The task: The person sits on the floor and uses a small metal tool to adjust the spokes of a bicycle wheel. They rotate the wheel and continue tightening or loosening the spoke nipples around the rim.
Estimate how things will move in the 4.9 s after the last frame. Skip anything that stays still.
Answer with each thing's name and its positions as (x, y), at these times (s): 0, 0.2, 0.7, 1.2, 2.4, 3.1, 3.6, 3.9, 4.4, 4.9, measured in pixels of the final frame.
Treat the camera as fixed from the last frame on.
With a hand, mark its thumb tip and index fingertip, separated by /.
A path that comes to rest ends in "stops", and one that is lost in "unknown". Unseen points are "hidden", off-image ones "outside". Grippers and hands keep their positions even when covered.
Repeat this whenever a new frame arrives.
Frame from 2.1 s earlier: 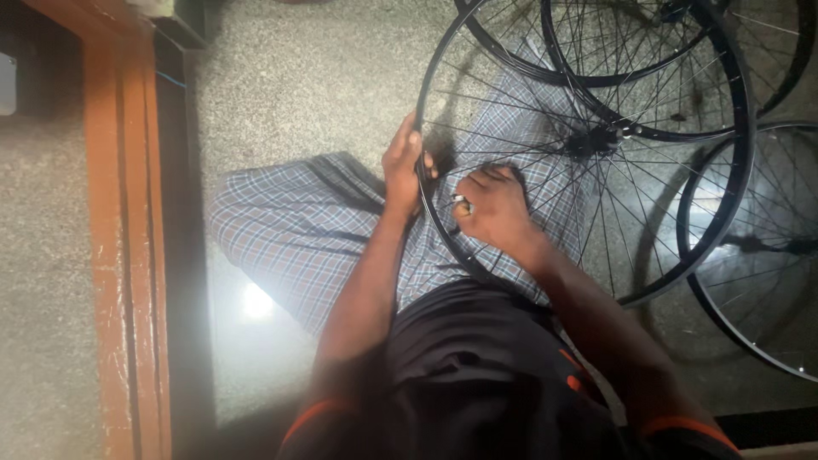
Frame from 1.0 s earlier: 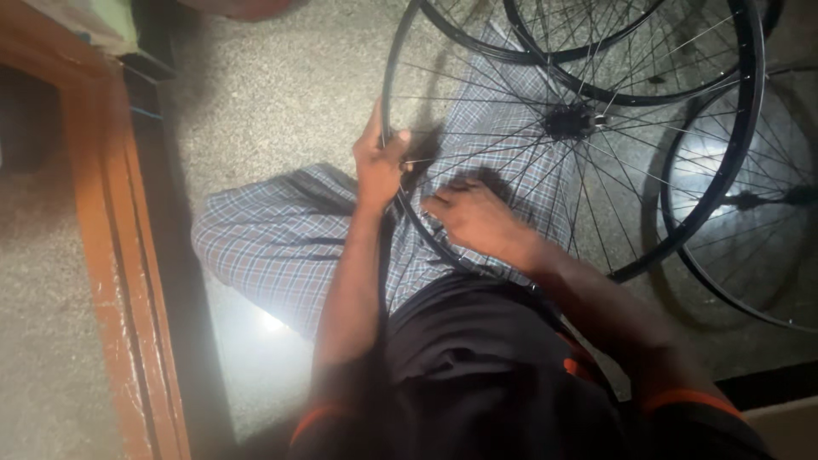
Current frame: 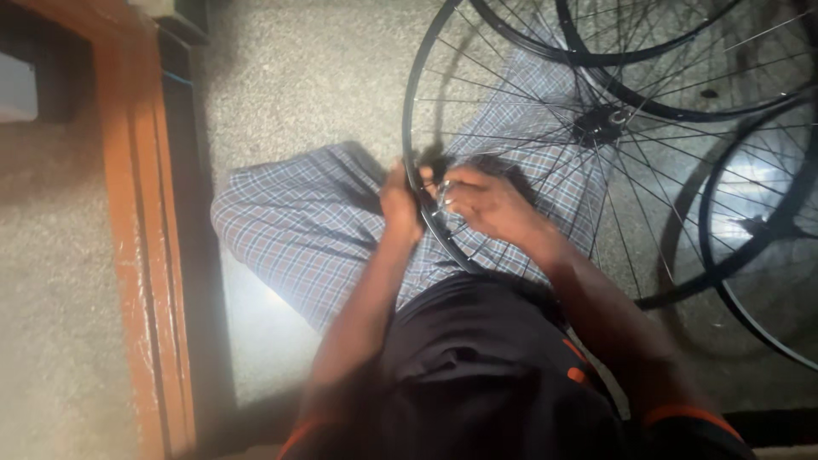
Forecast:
black spoked bicycle wheel: (597, 125) (604, 125) (610, 120) (607, 114) (605, 110) (610, 111) stops
small round metal spoke wrench: (444, 195) (446, 175) (451, 144) (446, 140) (435, 138) (437, 140) (431, 141) (441, 140) stops
left hand: (394, 160)/(416, 158) (410, 184)/(425, 173) (418, 143)/(428, 125) (408, 139)/(418, 141) (400, 136)/(423, 146) (403, 137)/(420, 144) stops
right hand: (451, 208)/(447, 200) (454, 192)/(451, 183) (455, 150)/(456, 144) (452, 139)/(452, 130) (434, 147)/(436, 127) (434, 150)/(438, 133) (437, 146)/(442, 138) (455, 137)/(453, 127) (436, 141)/(449, 131) (432, 139)/(448, 130)

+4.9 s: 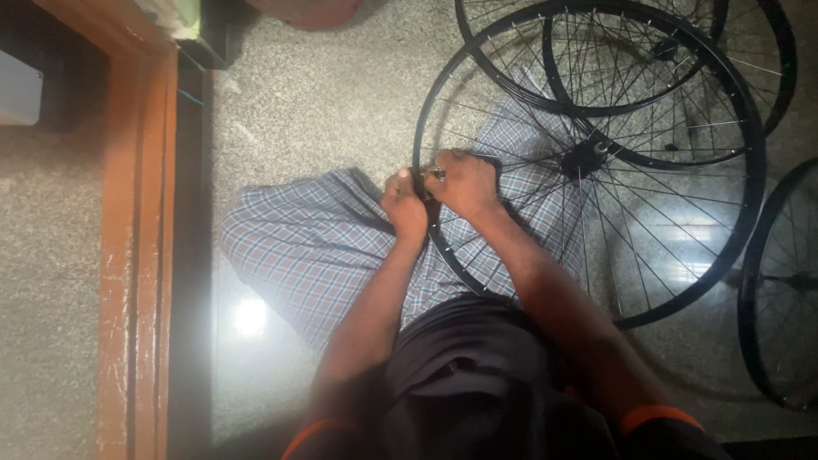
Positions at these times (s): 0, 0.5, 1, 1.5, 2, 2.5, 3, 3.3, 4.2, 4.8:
small round metal spoke wrench: (436, 174) (435, 170) (431, 173) (436, 173) (439, 194) (444, 199) (439, 191) stops
left hand: (403, 172)/(417, 176) (405, 171)/(416, 178) (403, 169)/(415, 172) (406, 171)/(419, 178) (411, 168)/(424, 174) (406, 170)/(419, 168) (409, 168)/(424, 165) (410, 167)/(425, 163) (416, 166)/(433, 162) (422, 170)/(429, 165)
right hand: (428, 175)/(442, 168) (433, 174)/(442, 166) (433, 164)/(432, 165) (434, 183)/(435, 170) (443, 208)/(446, 200) (446, 204)/(451, 195) (442, 196)/(443, 189) (440, 197)/(445, 189) (452, 195)/(453, 185) (454, 194)/(447, 183)

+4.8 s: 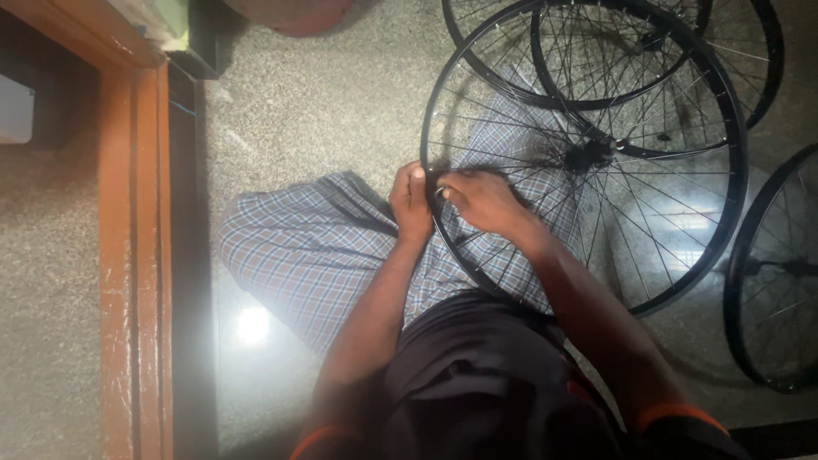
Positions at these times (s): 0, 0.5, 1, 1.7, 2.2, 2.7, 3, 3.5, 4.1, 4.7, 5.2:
small round metal spoke wrench: (441, 190) (443, 209) (445, 218) (441, 209) (431, 205) (436, 191) (432, 188) (436, 190) (434, 195) (440, 199) (449, 191)
left hand: (417, 171)/(424, 166) (415, 166)/(417, 149) (411, 164)/(425, 159) (416, 167)/(430, 163) (413, 169)/(424, 164) (412, 167)/(428, 163) (411, 164)/(426, 161) (411, 165)/(425, 164) (413, 166)/(430, 163) (411, 170)/(426, 165) (414, 167)/(434, 168)
right hand: (450, 194)/(443, 184) (448, 219)/(441, 197) (450, 224)/(446, 214) (461, 225)/(454, 216) (458, 227)/(447, 214) (450, 195)/(449, 187) (445, 195)/(440, 191) (443, 204)/(446, 193) (445, 192)/(445, 178) (443, 206)/(440, 189) (443, 197)/(457, 190)

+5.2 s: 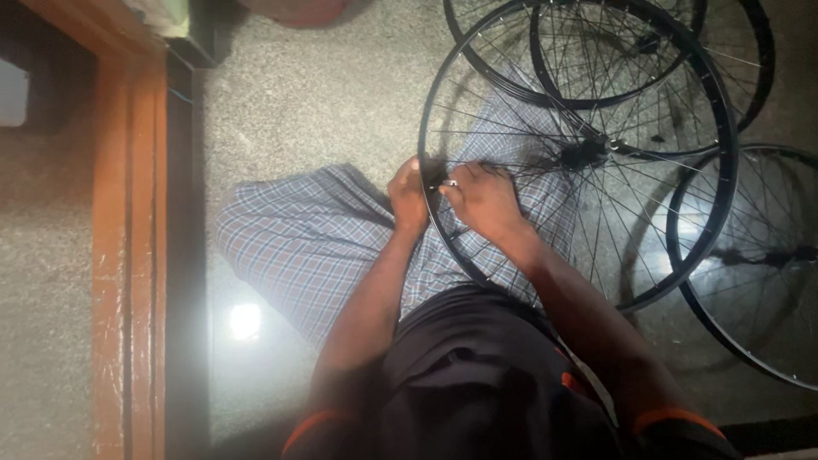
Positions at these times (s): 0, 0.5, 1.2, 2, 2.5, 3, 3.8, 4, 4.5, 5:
small round metal spoke wrench: (449, 184) (447, 185) (444, 187) (434, 187) (446, 169) (436, 179) (427, 180) (426, 180) (435, 182) (433, 173)
left hand: (414, 160)/(433, 161) (417, 161)/(432, 158) (418, 161)/(433, 156) (407, 156)/(424, 163) (405, 167)/(419, 162) (411, 172)/(418, 156) (412, 173)/(418, 161) (398, 171)/(408, 177) (404, 178)/(417, 183) (401, 165)/(416, 184)
right hand: (443, 190)/(456, 183) (439, 189)/(453, 181) (455, 188)/(450, 180) (445, 204)/(442, 191) (455, 172)/(453, 166) (433, 173)/(431, 169) (430, 185)/(432, 171) (428, 186)/(434, 174) (436, 187)/(434, 173) (428, 182)/(433, 168)

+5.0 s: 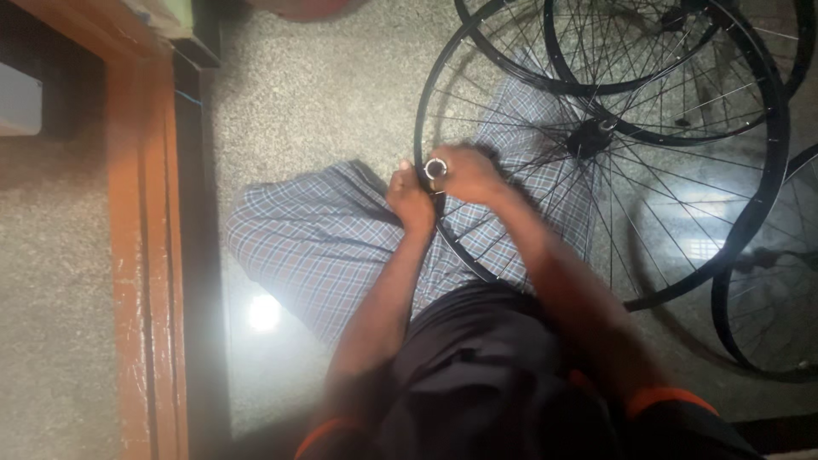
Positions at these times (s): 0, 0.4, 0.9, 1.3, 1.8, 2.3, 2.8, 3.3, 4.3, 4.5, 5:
right hand: (431, 178)/(436, 163) (437, 178)/(441, 164) (438, 178)/(438, 168) (441, 180)/(443, 170) (440, 163)/(438, 162) (432, 178)/(433, 168) (448, 170)/(456, 165) (433, 171)/(448, 164) stops

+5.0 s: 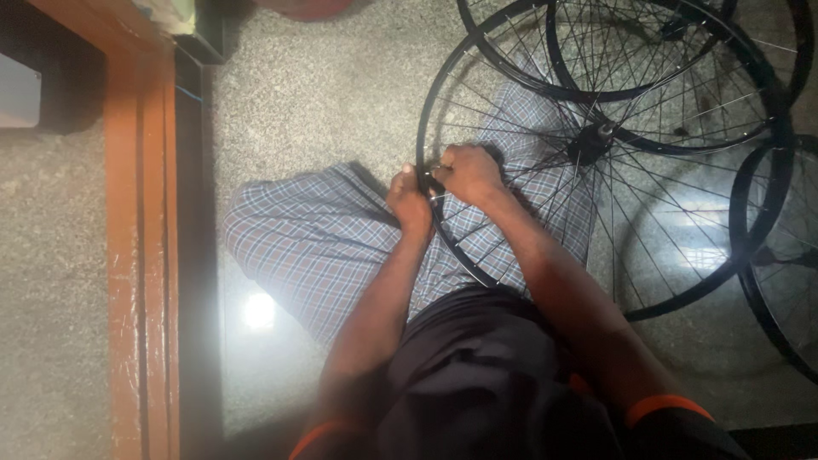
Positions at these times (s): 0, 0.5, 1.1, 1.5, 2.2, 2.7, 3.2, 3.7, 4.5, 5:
small round metal spoke wrench: (440, 169) (440, 167) (442, 165) (453, 172) (439, 182) (448, 176) (429, 157) (431, 154) (434, 178) (431, 170)
left hand: (405, 166)/(424, 176) (410, 166)/(420, 170) (412, 166)/(424, 172) (411, 162)/(422, 173) (416, 160)/(421, 148) (409, 164)/(423, 158) (409, 168)/(423, 161) (410, 164)/(423, 159) (406, 169)/(416, 156) (405, 166)/(416, 155)
right hand: (435, 171)/(446, 168) (435, 171)/(448, 168) (436, 172)/(450, 168) (456, 174)/(448, 168) (441, 175)/(439, 172) (451, 185)/(455, 179) (440, 161)/(433, 149) (437, 153)/(433, 147) (437, 179)/(434, 170) (435, 189)/(433, 175)

